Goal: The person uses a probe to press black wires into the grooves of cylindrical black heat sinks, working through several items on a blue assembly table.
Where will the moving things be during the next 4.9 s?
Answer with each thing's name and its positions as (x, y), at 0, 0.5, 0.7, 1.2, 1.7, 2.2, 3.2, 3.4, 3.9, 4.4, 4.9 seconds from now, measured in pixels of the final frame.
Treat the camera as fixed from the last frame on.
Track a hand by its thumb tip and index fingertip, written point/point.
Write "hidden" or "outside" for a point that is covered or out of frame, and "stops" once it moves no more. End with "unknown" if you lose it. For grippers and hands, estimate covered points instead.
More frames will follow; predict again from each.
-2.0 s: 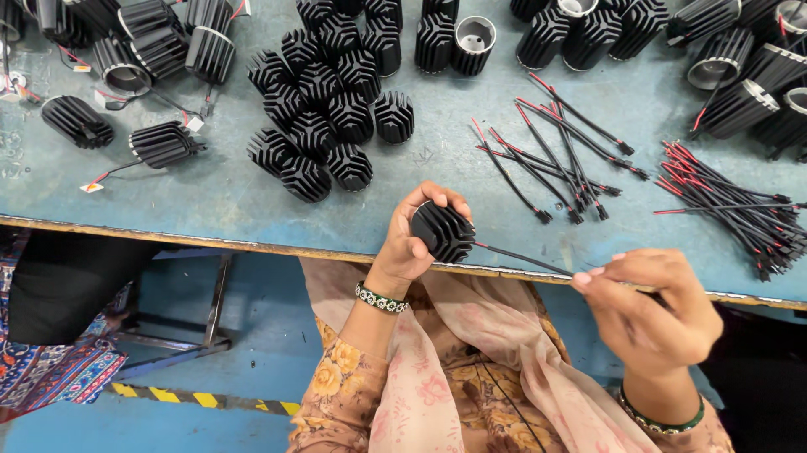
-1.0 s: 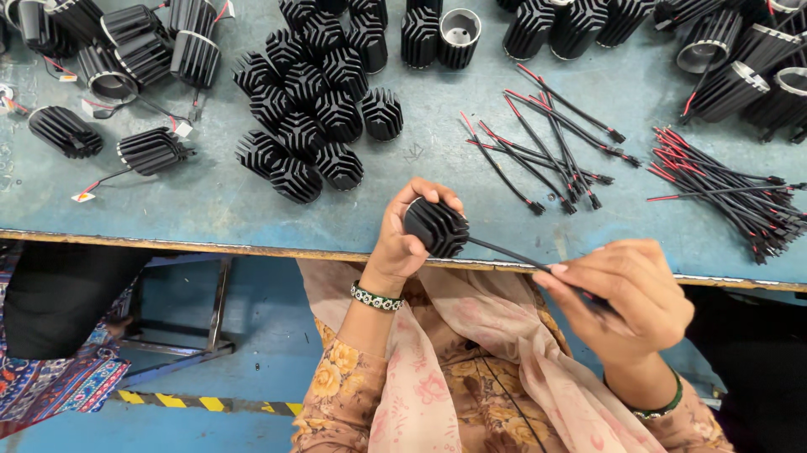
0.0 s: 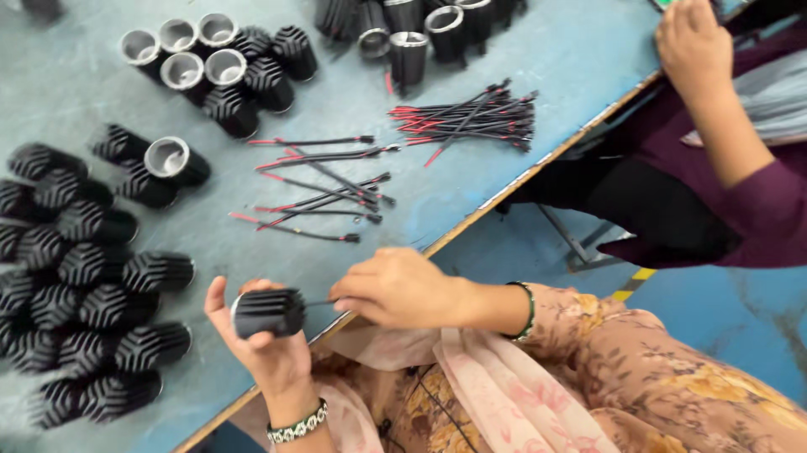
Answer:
black finned heat sink: (269, 312) (273, 323) (275, 329) (285, 321) (279, 340) (297, 269) (307, 276) (303, 277) (317, 274) (298, 271) (298, 268)
black wire with red tip: (322, 303) (318, 321) (326, 322) (347, 327) (336, 334) (339, 268) (367, 258) (366, 254) (363, 299) (404, 223) (386, 236)
left hand: (258, 346)/(222, 284) (249, 334)/(268, 297) (249, 330)/(272, 298) (250, 322)/(282, 294) (259, 337)/(278, 310) (271, 290)/(273, 245) (329, 288)/(291, 259) (328, 287)/(289, 257) (336, 291)/(302, 256) (323, 278)/(281, 258) (322, 276)/(281, 253)
right hand: (339, 312)/(339, 298) (337, 333)/(336, 328) (336, 336)/(334, 341) (327, 333)/(327, 325) (325, 342)/(321, 330) (340, 277)/(347, 269) (344, 265)/(334, 256) (341, 259)/(333, 255) (352, 277)/(343, 282) (408, 227)/(422, 203) (370, 226)/(376, 225)

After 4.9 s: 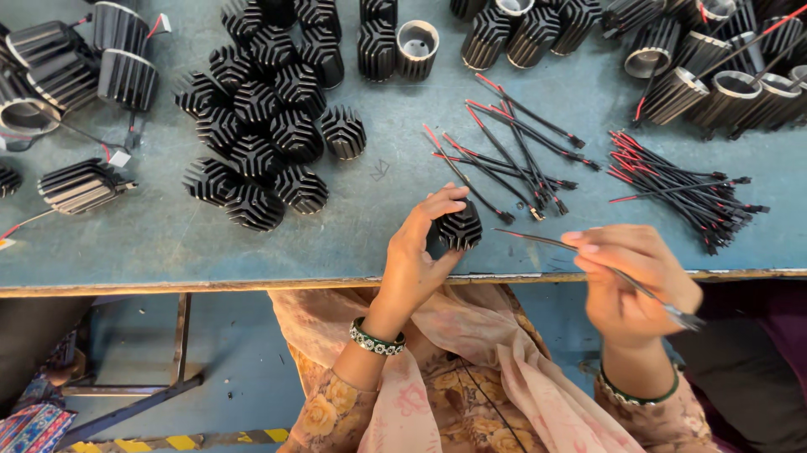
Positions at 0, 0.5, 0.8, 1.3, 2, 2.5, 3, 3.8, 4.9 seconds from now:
black finned heat sink: (456, 226) (455, 229) (456, 229) (455, 229) (454, 247) (450, 246) (456, 254) (442, 237) outside
black wire with red tip: (599, 260) (573, 260) (556, 259) (546, 261) (533, 248) (523, 240) (539, 264) (594, 195) (538, 180)
left hand: (466, 245)/(458, 205) (467, 247)/(459, 208) (466, 248)/(457, 207) (466, 247)/(458, 208) (472, 269)/(462, 218) (468, 269)/(460, 218) (476, 268)/(466, 229) (469, 246)/(448, 212) outside
right hand: (586, 241)/(596, 245) (559, 240)/(567, 245) (533, 238)/(540, 244) (524, 238)/(529, 242) (513, 242)/(521, 233) (494, 242)/(499, 231) (492, 245)/(495, 244) (634, 190)/(626, 201) (522, 234)/(518, 221)

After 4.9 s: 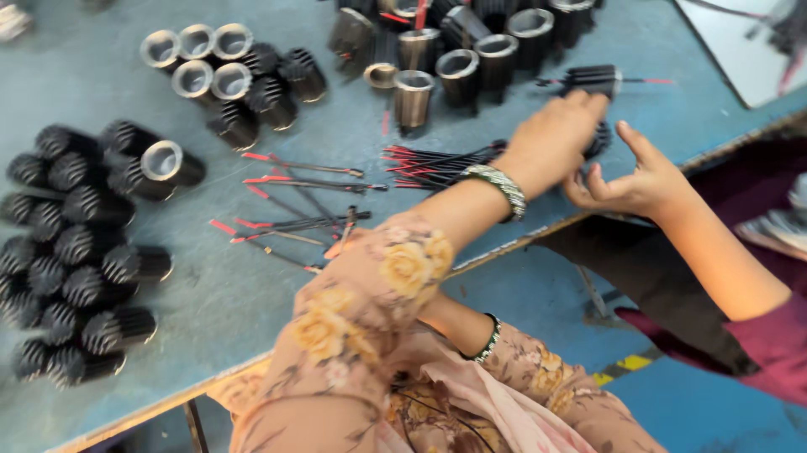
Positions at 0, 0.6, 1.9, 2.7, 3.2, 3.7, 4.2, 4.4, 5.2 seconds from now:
black wire with red tip: (348, 229) (368, 256) (323, 319) (328, 336) (323, 342) (331, 332) (328, 336) (328, 333) (320, 334)
black finned heat sink: (233, 123) (233, 123) (232, 299) (262, 300) (264, 301) (264, 304) (266, 305) stops
left hand: (577, 148)/(596, 111) (234, 104)/(198, 69) (246, 312)/(202, 271) (294, 309)/(243, 285) (296, 309)/(246, 286) (296, 311)/(245, 288) (298, 312)/(247, 289) (297, 312)/(247, 289) (296, 319)/(251, 289)
right hand: (350, 284)/(347, 273) (348, 276)/(350, 273) (300, 320)/(318, 296) (300, 318)/(299, 316) (290, 322)/(288, 320) (300, 312)/(301, 310) (296, 316)/(293, 313) (294, 319)/(298, 314) (282, 321)/(282, 313)

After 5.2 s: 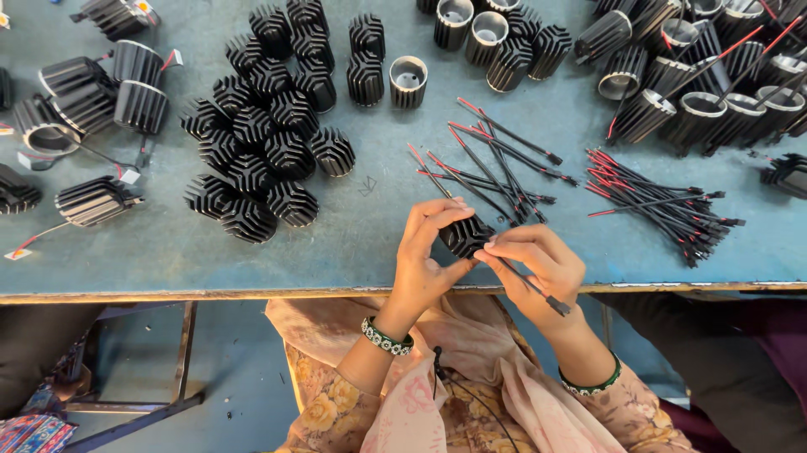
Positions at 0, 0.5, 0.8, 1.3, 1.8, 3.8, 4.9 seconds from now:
black wire with red tip: (523, 277) (513, 267) (515, 254) (502, 240) (491, 273) hidden hidden
black finned heat sink: (465, 234) (462, 233) (466, 234) (476, 231) (474, 212) outside hidden
black finned heat sink: (407, 82) (407, 82) (407, 82) (407, 82) (407, 82) (407, 82) (400, 210)
left hand: (477, 257)/(467, 211) (481, 254)/(463, 210) (484, 256)/(465, 209) (496, 262)/(484, 203) (487, 233)/(469, 181) (418, 206)/(415, 191) (430, 236)/(408, 196)
right hand: (479, 253)/(494, 244) (493, 263)/(516, 229) (499, 252)/(514, 243) (501, 244)/(516, 221) (496, 265)/(485, 261) outside (469, 180)/(474, 141)

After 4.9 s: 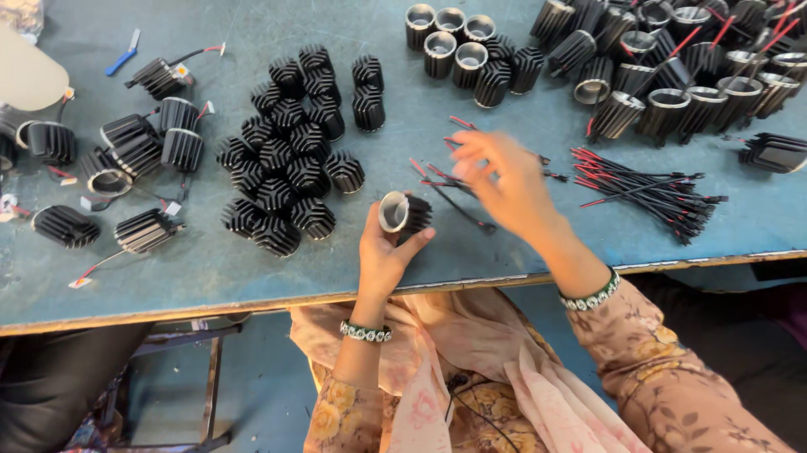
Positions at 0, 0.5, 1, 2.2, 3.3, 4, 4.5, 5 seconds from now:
black finned heat sink: (403, 215) (388, 211) (394, 196) (415, 213) (426, 219) (464, 241) (454, 246) (487, 264)
black wire with red tip: hidden (505, 136) (502, 248) (487, 256) (492, 250) (476, 248) (458, 245) (513, 261)
left hand: (432, 233)/(408, 200) (403, 220)/(391, 189) (366, 204)/(403, 200) (400, 218)/(411, 202) (421, 229)/(413, 209) (477, 264)/(454, 221) (478, 263)/(449, 224) (501, 288)/(486, 238)
right hand: (459, 176)/(459, 142) (527, 149)/(534, 147) (514, 256)/(519, 253) (517, 273)/(520, 268) (508, 266)/(519, 260) (499, 272)/(507, 256) (502, 261)/(508, 243) (494, 263)/(499, 255)

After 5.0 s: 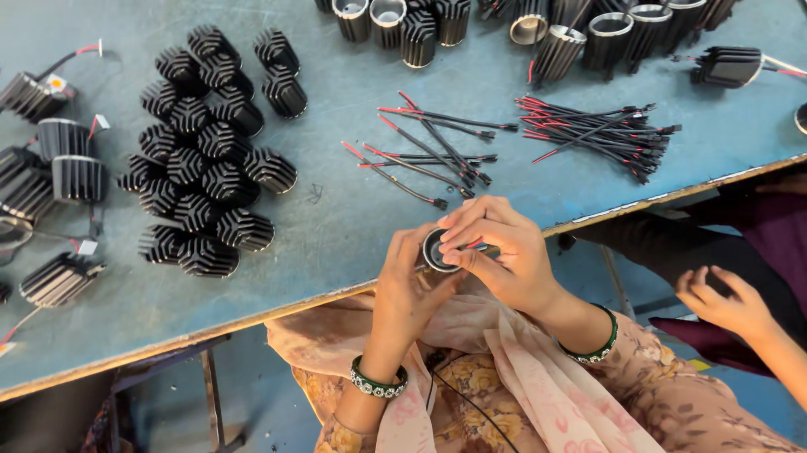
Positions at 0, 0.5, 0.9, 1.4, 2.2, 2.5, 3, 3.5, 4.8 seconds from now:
black finned heat sink: (446, 249) (507, 107) hidden hidden hidden hidden hidden hidden hidden
black wire with red tip: (470, 245) (511, 13) hidden hidden hidden hidden hidden hidden hidden
black finned heat sink: (453, 19) (453, 19) (453, 19) (453, 19) (452, 164) (437, 225) (394, 223) (407, 220) (401, 216)
left hand: (462, 274)/(437, 225) (384, 219)/(366, 194) (387, 215)/(377, 200) (391, 217)/(383, 203) (454, 244)/(410, 184) (469, 251)/(436, 197) (413, 239)/(391, 210) (430, 237)/(402, 204) (429, 229)/(401, 201)
right hand: (446, 255)/(450, 246) (502, 51)/(522, 56) outside outside (491, 151)/(450, 155) (470, 206)/(431, 209) outside outside (460, 120)/(463, 115)

